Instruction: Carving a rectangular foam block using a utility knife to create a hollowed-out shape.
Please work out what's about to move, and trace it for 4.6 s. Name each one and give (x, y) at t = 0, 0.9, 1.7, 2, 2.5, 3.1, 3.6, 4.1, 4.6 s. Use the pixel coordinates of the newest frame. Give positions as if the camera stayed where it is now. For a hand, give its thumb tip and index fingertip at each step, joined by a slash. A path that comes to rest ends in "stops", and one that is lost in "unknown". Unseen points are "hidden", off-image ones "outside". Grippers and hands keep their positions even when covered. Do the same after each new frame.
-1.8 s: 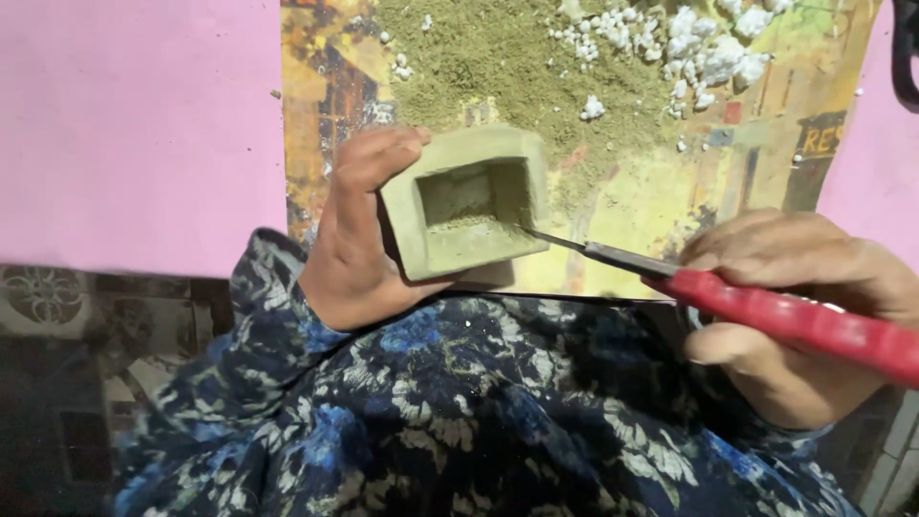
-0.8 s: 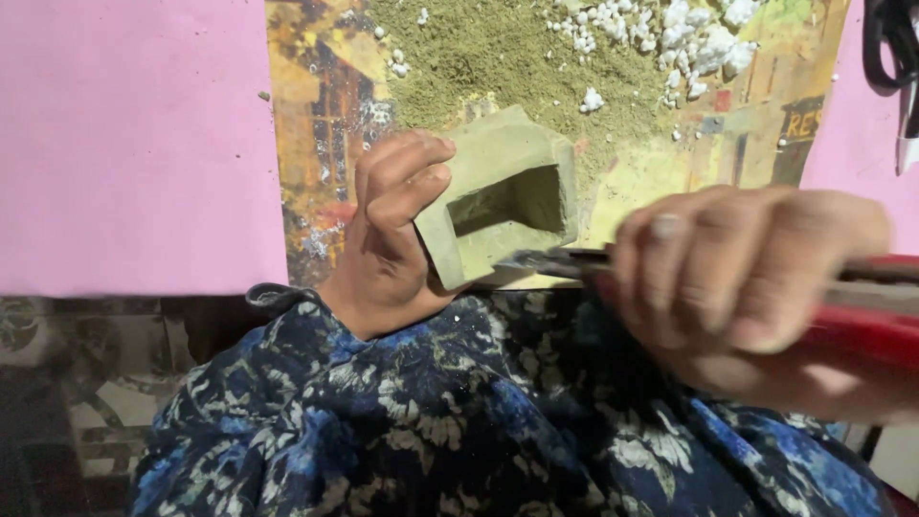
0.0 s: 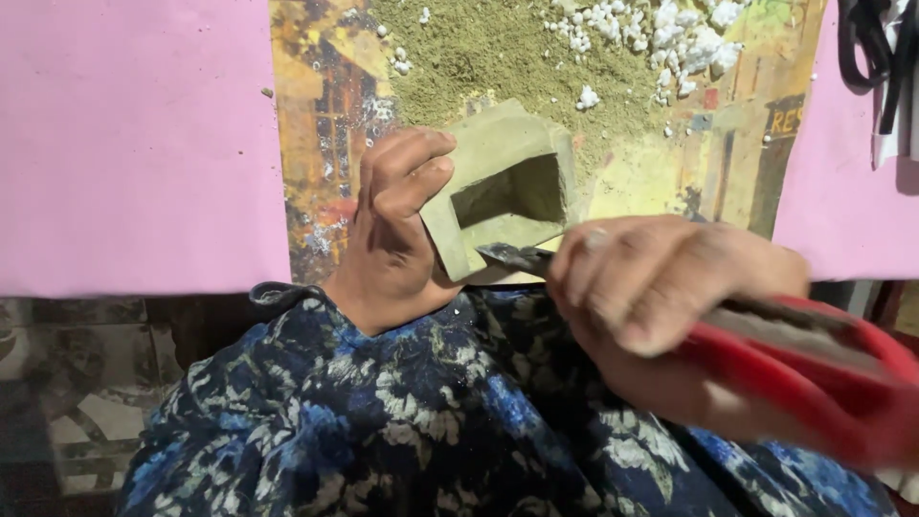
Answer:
red utility knife: (711, 330) (695, 356) (723, 366) (728, 372) (668, 303) (632, 290) (675, 311) (629, 296) (663, 312)
right hand: (740, 376)/(658, 339) (685, 379)/(656, 352) (730, 425)/(666, 369) (735, 393)/(670, 358) (873, 410)/(635, 328) (603, 355)/(629, 320) (574, 342)/(618, 311) (899, 374)/(641, 303) (603, 338)/(631, 332)

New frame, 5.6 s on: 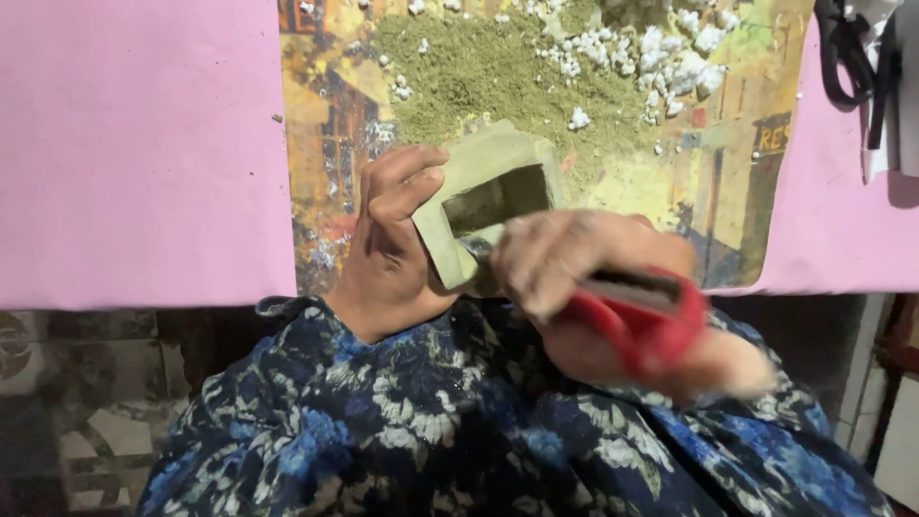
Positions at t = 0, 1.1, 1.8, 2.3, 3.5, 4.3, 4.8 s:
red utility knife: (589, 292) (617, 325) (580, 294) (597, 296) (714, 371) (702, 368) (617, 302)
right hand: (757, 347)/(585, 284) (543, 347)/(567, 330) (766, 378)/(582, 296) (779, 342)/(585, 280) (754, 438)/(663, 385) (734, 403)/(651, 388) (805, 396)/(614, 332)

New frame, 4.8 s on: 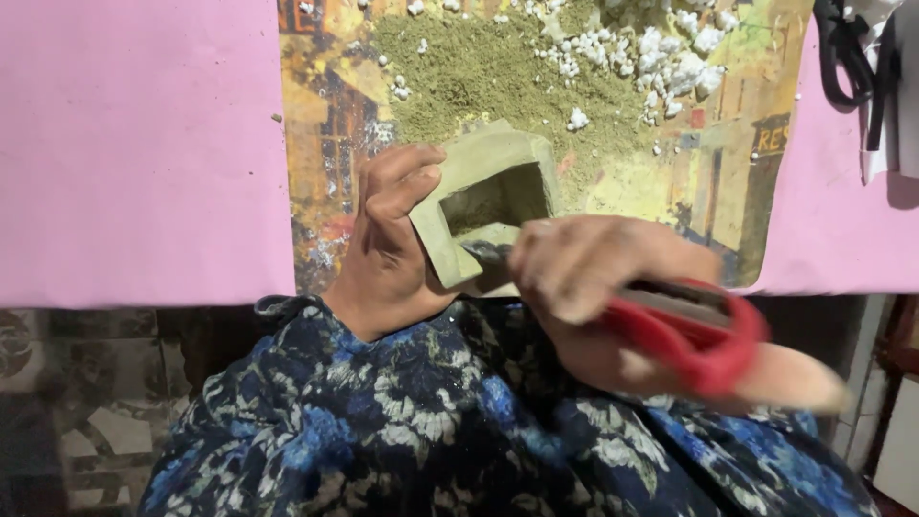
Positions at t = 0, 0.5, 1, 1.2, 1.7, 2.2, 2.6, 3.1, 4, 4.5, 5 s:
red utility knife: (617, 302) (663, 345) (651, 324) (628, 307) (633, 327) (617, 326) (657, 359) (636, 334) (644, 298) (622, 302) (670, 352)
right hand: (809, 400)/(614, 332) (633, 402)/(579, 337) (657, 365)/(585, 318) (704, 382)/(607, 328) (600, 378)/(587, 337) (614, 416)/(570, 345) (648, 425)/(596, 355) (590, 398)/(584, 344) (866, 373)/(622, 313) (602, 371)/(589, 332) (590, 367)/(608, 354)

